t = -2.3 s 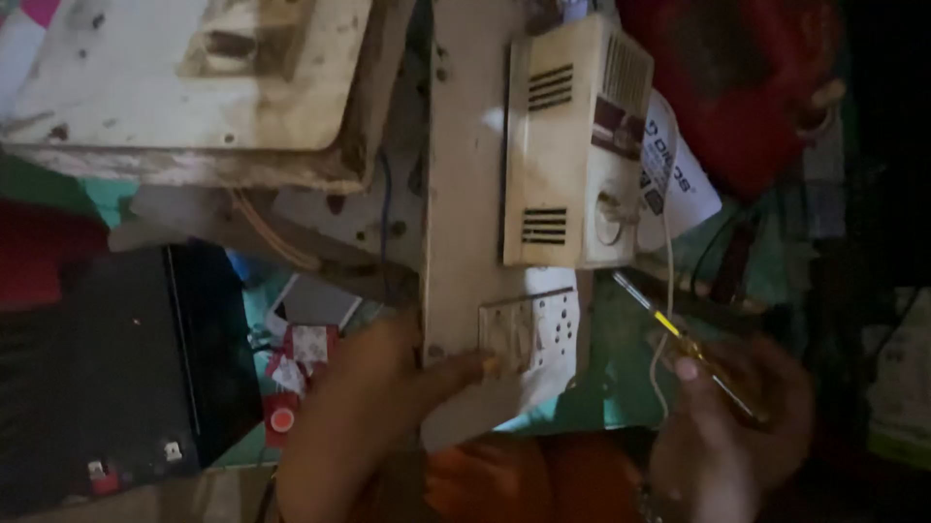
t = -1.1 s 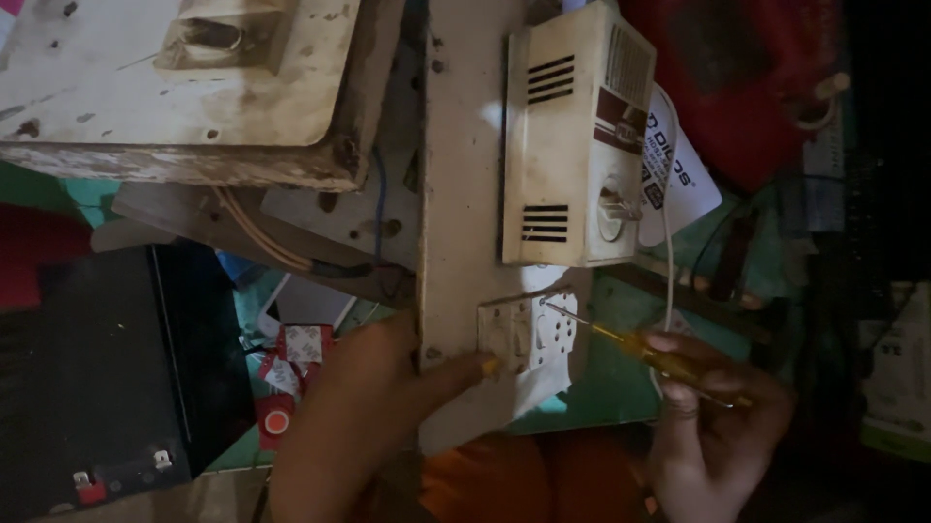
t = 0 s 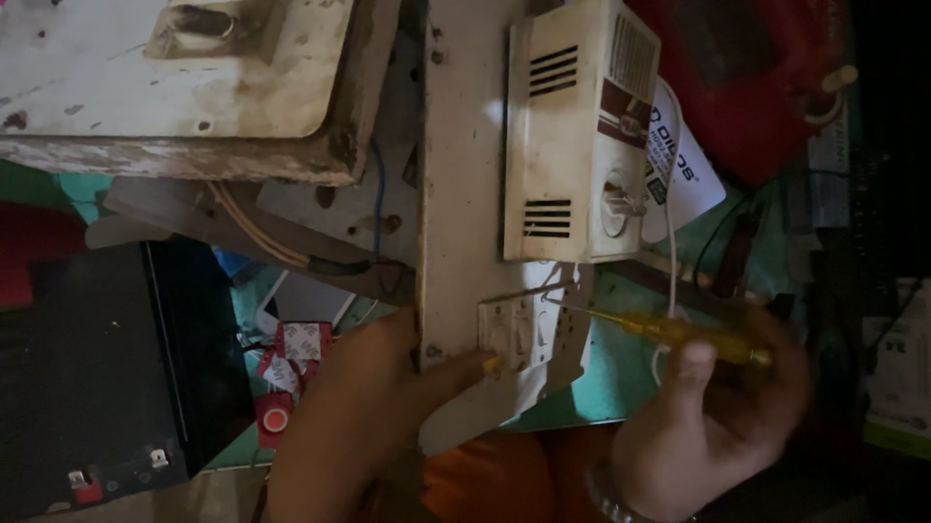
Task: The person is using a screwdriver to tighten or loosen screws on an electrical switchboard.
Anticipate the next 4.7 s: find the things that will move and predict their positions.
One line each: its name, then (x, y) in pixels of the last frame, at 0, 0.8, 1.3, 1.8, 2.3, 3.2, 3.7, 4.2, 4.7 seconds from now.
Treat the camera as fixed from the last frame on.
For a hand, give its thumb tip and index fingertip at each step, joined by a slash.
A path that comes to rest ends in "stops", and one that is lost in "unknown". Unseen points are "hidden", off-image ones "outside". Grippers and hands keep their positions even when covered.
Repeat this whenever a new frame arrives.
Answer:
right hand: (698, 331)/(752, 316) (695, 332)/(766, 356) (708, 336)/(767, 323) (707, 324)/(768, 298) (676, 325)/(774, 324) (694, 324)/(777, 330) (694, 325)/(777, 328) (697, 319)/(783, 327) (693, 325)/(767, 329)

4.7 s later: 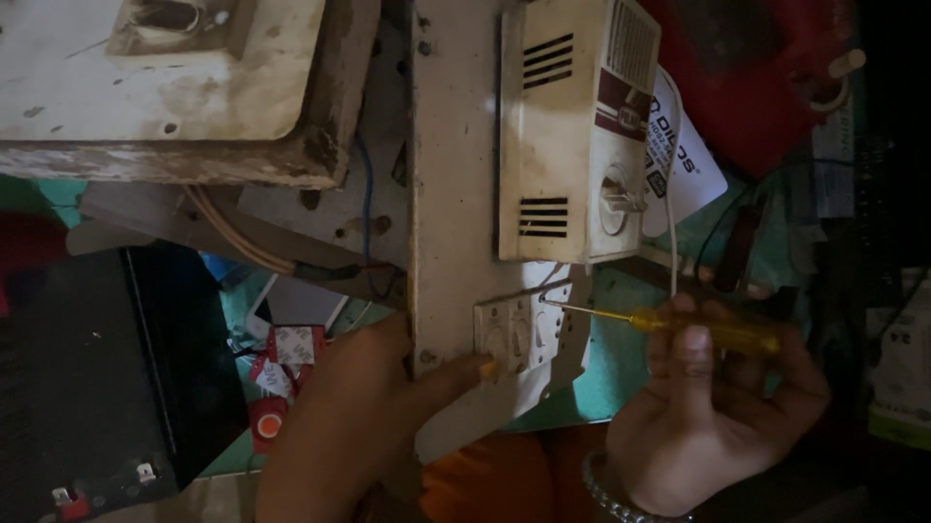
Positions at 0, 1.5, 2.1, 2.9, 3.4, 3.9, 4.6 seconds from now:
right hand: (701, 327)/(779, 331) (705, 328)/(795, 336) (693, 322)/(774, 316) (688, 306)/(792, 316) (712, 326)/(804, 323) (711, 328)/(798, 326) (709, 323)/(795, 322)

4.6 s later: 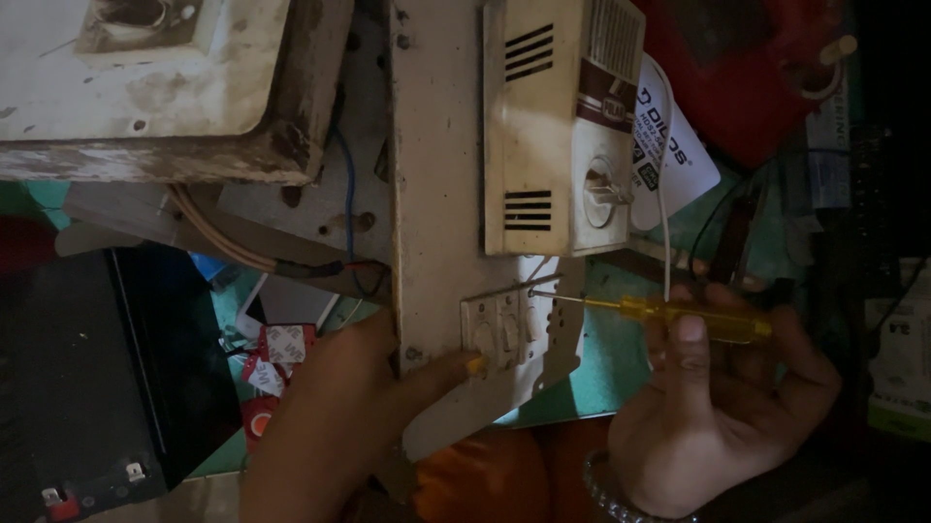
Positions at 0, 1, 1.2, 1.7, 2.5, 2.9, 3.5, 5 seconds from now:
yellow-handled screwdriver: (653, 311) (652, 314) (648, 310) (651, 310) (655, 310) (655, 308) (653, 301) (592, 319)
right hand: (698, 317)/(785, 314) (675, 311)/(771, 319) (676, 313)/(779, 307) (680, 316)/(782, 308) (673, 314)/(767, 282) (667, 310)/(764, 288) (665, 304)/(779, 277) (544, 300)/(551, 294)

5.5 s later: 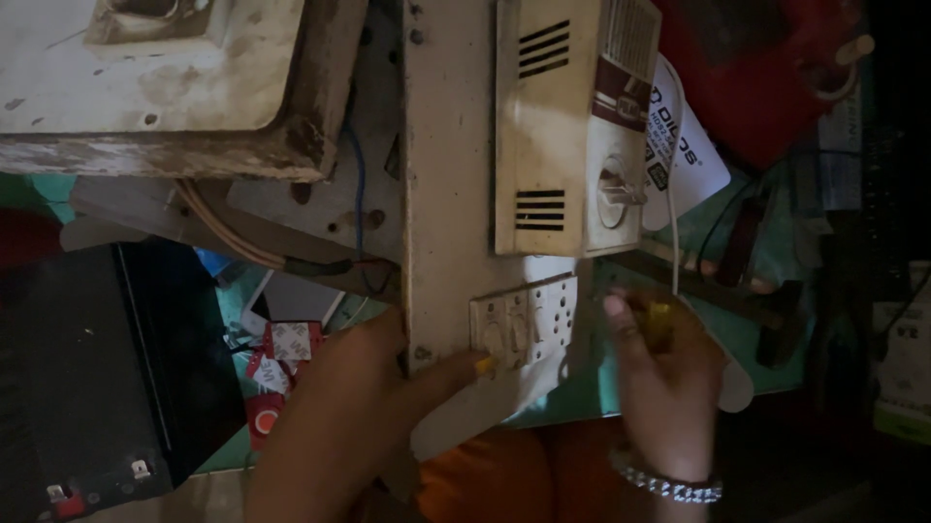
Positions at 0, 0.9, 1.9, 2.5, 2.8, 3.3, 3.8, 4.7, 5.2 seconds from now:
yellow-handled screwdriver: (658, 320) (691, 385) (645, 372) (643, 374) (645, 370) (630, 364) stops
left hand: (470, 368)/(445, 355) (462, 368)/(440, 363) (469, 372)/(446, 355) (464, 353)/(421, 314) (231, 478)/(121, 428) (516, 385)/(494, 342) (522, 362)/(486, 309) (531, 363)/(505, 318) (535, 359)/(519, 323)
right hand: (620, 305)/(621, 301) (700, 368)/(707, 363) (675, 335)/(673, 339) (647, 336)/(659, 343) (658, 340)/(641, 339) (623, 353)/(647, 355) (648, 353)/(626, 388) (648, 381)/(630, 366) (626, 359)/(616, 370)

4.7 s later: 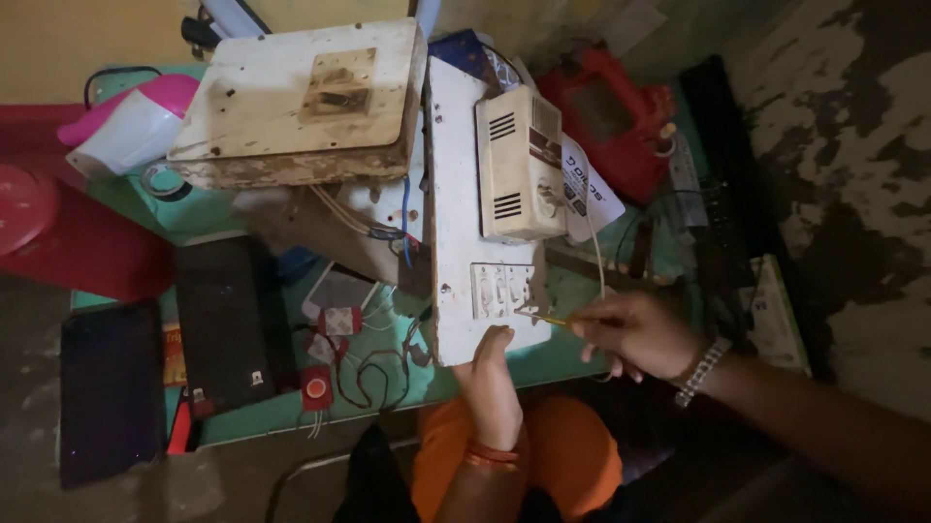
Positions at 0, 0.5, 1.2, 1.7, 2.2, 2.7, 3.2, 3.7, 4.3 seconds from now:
left hand: (504, 330)/(483, 304) (506, 330)/(493, 309) (508, 334)/(495, 313) (509, 333)/(503, 322) (511, 336)/(502, 322) (511, 334)/(504, 326) (513, 334)/(500, 315) (512, 331)/(502, 319) (514, 341)/(503, 331)
right hand: (582, 331)/(571, 329) (565, 317)/(561, 331) (582, 329)/(558, 307) (560, 316)/(565, 341) (560, 320)/(555, 306) (561, 331)/(555, 337) (572, 340)/(555, 322) (554, 326)/(558, 346) (564, 326)/(564, 345)

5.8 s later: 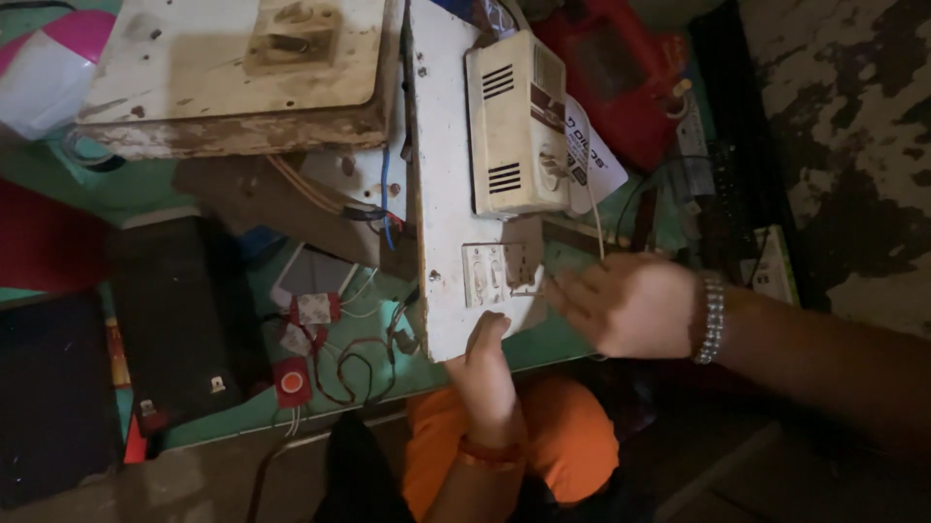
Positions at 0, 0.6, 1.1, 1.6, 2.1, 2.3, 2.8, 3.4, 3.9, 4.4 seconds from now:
yellow-handled screwdriver: (567, 298) (590, 311) (566, 296) (569, 309) (582, 319) (576, 306) (569, 301) (570, 314) stops
right hand: (569, 314)/(554, 300) (575, 299)/(561, 319) (575, 310)/(552, 295) (580, 323)/(555, 306) (568, 295)/(566, 319) (564, 298)/(562, 320) (568, 304)/(553, 295) (569, 321)/(555, 315) stops

